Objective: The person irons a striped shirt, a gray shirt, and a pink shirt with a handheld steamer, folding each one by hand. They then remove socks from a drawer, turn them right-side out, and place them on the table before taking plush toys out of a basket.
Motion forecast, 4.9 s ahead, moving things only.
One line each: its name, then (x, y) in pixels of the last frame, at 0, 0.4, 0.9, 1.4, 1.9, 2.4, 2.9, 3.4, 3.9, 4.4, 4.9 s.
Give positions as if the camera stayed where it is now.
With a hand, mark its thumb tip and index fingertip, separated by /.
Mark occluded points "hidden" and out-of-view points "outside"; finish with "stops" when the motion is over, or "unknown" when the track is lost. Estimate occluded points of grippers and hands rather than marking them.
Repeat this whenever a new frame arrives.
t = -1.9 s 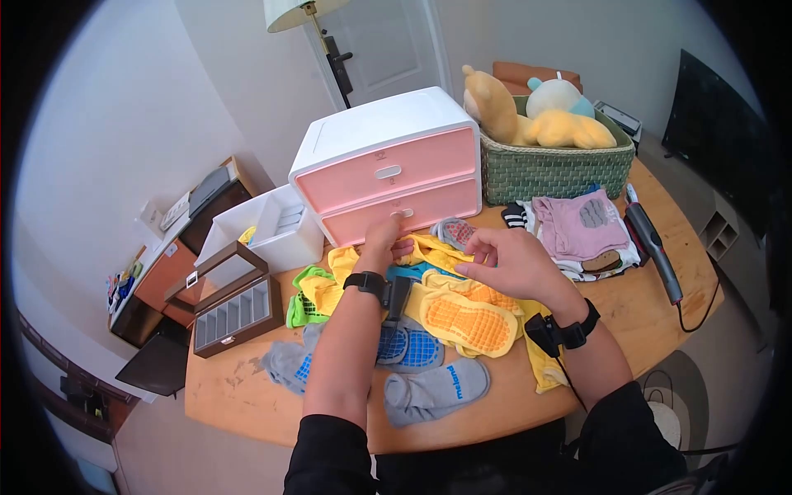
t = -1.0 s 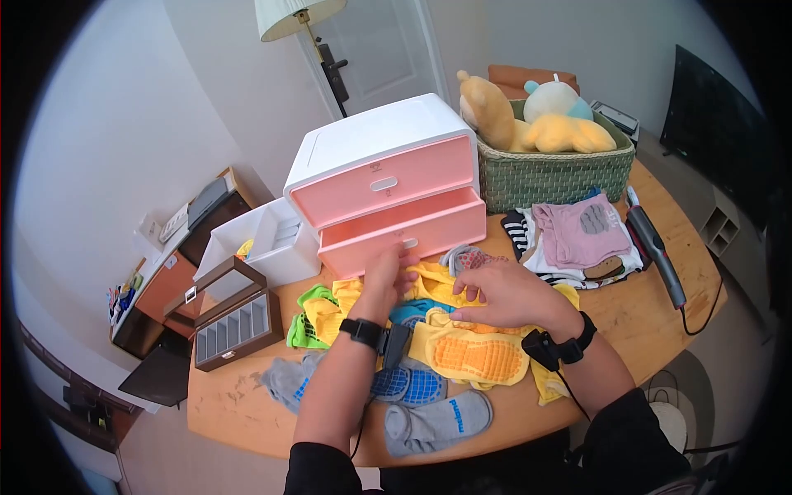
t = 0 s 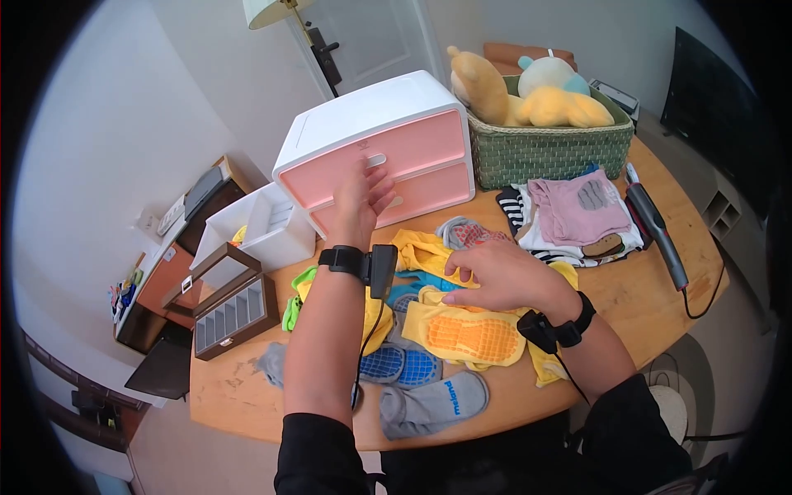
pink plastic drawer: (374, 161) (380, 182) (383, 190) (377, 161) stops
yellow sock with orange grips: (467, 335) (467, 335) (467, 335) (467, 335) (467, 335) (467, 335) (463, 335) (432, 293) (408, 282) (424, 290) (443, 305)
left hand: (362, 158)/(372, 165) (366, 182)/(380, 184) (372, 189)/(384, 196) (366, 163)/(379, 172) (368, 160)/(377, 174) (384, 269)/(378, 270) (419, 300)/(416, 293) (360, 264)/(393, 259) (354, 265)/(370, 262) (374, 281)/(358, 270) (431, 307)/(426, 307)
right hand: (449, 301)/(457, 275) (450, 306)/(456, 277) (449, 308)/(456, 280) (450, 307)/(455, 279) (448, 308)/(454, 281) (456, 304)/(459, 277) (449, 308)/(452, 289) (436, 277)/(448, 270) (445, 267)/(460, 262) (476, 252)/(484, 246) (571, 227)/(577, 217)

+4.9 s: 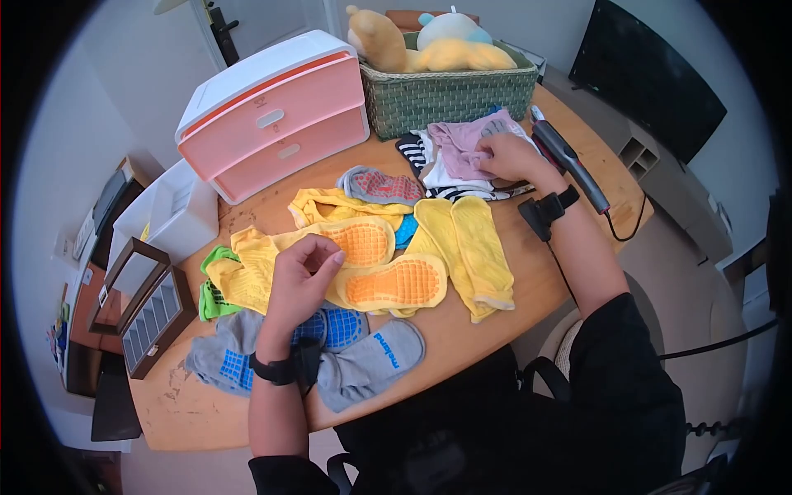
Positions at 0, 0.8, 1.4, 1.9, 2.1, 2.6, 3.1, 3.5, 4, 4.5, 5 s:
pink shirt: (470, 145) (460, 131) (393, 190) (394, 187) (388, 188) (372, 207) (371, 209) (376, 207) stops
left hand: (341, 256)/(336, 257) (351, 261)/(343, 249) (340, 210)/(337, 206) (336, 209)/(336, 204) (334, 208)/(334, 205) (335, 224)/(330, 217) (327, 229)/(329, 227) (327, 227)/(330, 226) (329, 232)/(331, 228) stops
right hand: (478, 162)/(483, 153) (471, 85)/(458, 94) (402, 146)/(374, 150) (404, 138)/(378, 143) (401, 138)/(377, 142) (391, 151)/(369, 157) (390, 160)/(377, 169) (395, 162)/(379, 169) stops

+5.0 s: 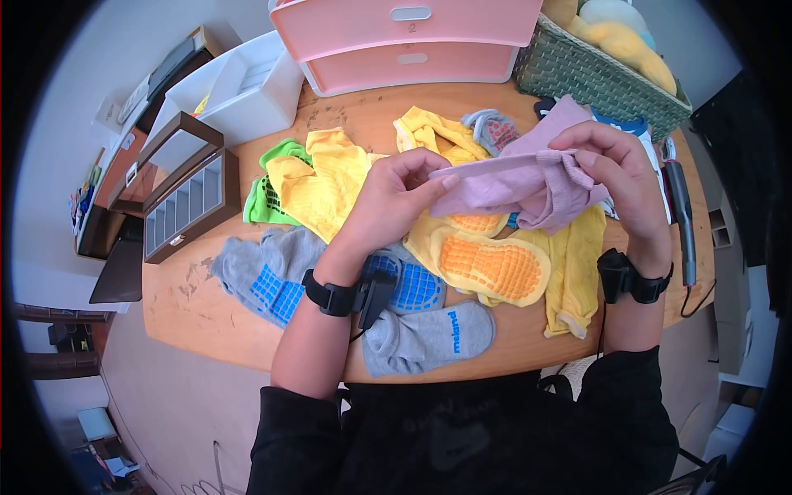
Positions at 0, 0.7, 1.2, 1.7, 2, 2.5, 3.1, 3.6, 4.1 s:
pink shirt: (530, 177) (536, 189) (620, 168) (637, 125) (659, 99) (558, 135) (492, 58) (557, 84) (642, 203)
white burger-print shirt with tan sleeves: hidden (668, 192) (668, 192) (668, 192) (668, 192) (668, 192) (631, 176) (719, 144) (738, 228)
left hand: (452, 184)/(452, 178) (446, 179)/(446, 175) (599, 110)/(590, 108) (695, 56)/(666, 42) (665, 25)/outside unknown
right hand: (579, 155)/(552, 148) (587, 158)/(564, 150) (678, 124)/(650, 106) (658, 127)/(645, 96) (726, 85)/(698, 69) (605, 113)/(611, 130) (613, 138)/(613, 141) (730, 97)/(711, 75) unknown

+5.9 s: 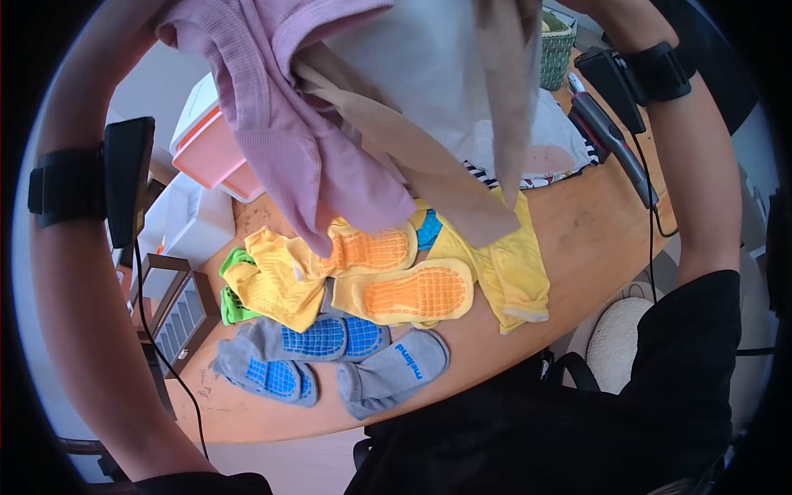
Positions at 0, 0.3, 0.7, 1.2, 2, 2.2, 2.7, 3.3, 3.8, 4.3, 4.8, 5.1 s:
yellow sock with orange grips: (363, 250) (363, 250) (363, 250) (363, 250) (326, 270) (320, 269) (322, 267) (266, 306) (269, 302) (273, 302) (259, 296) (259, 296)
pink shirt: hidden (336, 87) (455, 92) (450, 184) (438, 192) stops
white burger-print shirt with tan sleeves: hidden (464, 92) (528, 112) (524, 123) (518, 129) stops
pile of colorful socks: (346, 285) (346, 285) (346, 285) (328, 291) (320, 290) (317, 288) (317, 282) (282, 304) (291, 302) (287, 305) (283, 296) (283, 296)
plain yellow pair of socks: (507, 266) (507, 266) (507, 266) (507, 266) (476, 269) (466, 281) (460, 307) (436, 308) (436, 308) (383, 286) (368, 294) (368, 294)
gray sock with blue lettering: (392, 372) (392, 372) (392, 372) (392, 372) (392, 372) (392, 372) (392, 372) (392, 372) (392, 372) (385, 376) (343, 382) (343, 382)

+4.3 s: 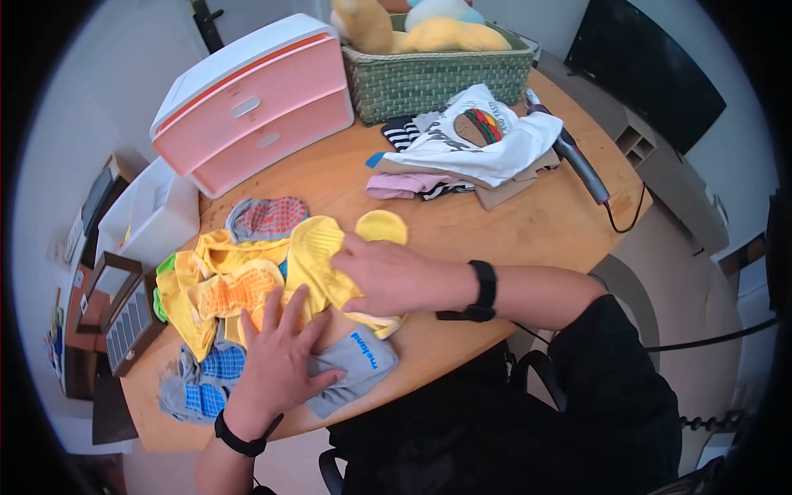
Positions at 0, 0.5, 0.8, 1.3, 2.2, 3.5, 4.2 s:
yellow sock with orange grips: (238, 290) (217, 289) stops
white burger-print shirt with tan sleeves: (476, 139) (476, 139) (475, 135) (463, 125) (426, 87) (447, 237) (435, 227)
plain yellow pair of socks: (346, 272) (332, 278) (332, 278) (332, 278) (332, 278) (332, 278) (298, 268)
gray sock with blue lettering: (349, 366) (309, 371) stops
left hand: (336, 377)/(324, 316) (290, 372)/(288, 322) (307, 331)/(295, 281) (413, 168)/(355, 95) outside (358, 301)/(371, 272) (358, 317)/(352, 280)
right hand: (353, 307)/(344, 268) (364, 265)/(352, 221) (477, 173)/(477, 146) (468, 57)/(461, 63) outside (526, 256)/(529, 249) (433, 298)/(398, 251)

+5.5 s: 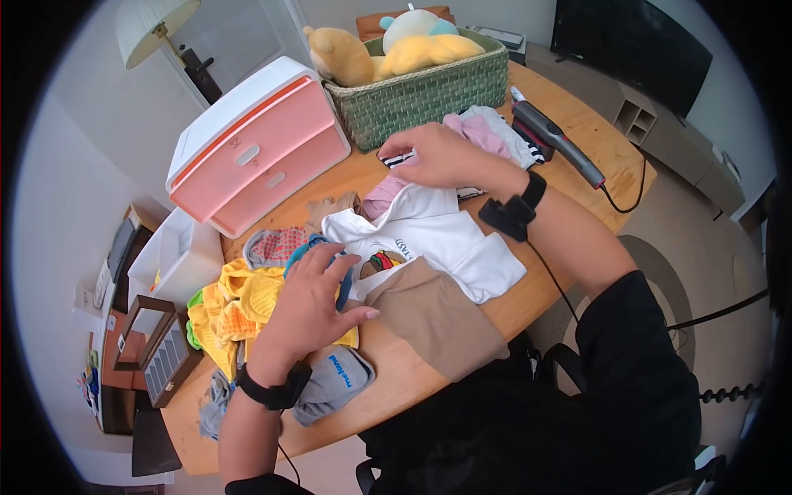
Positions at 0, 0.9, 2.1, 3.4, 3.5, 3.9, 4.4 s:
pink shirt: (427, 161) (484, 112) (409, 145) (441, 283) stops
white burger-print shirt with tan sleeves: (421, 254) (401, 226) (356, 214) stops
left hand: (368, 313)/(357, 258) (396, 220)/(358, 197) (286, 99)/(300, 81) (409, 297)/(407, 288) (404, 293)/(406, 284) (394, 287)/(401, 280) (393, 285)/(402, 279)
right hand: (398, 179)/(385, 159) (477, 37)/(459, 45) (488, 42)/(476, 46) (420, 177)/(444, 159) (418, 172)/(445, 157) (423, 161)/(440, 156) (418, 160)/(435, 154)

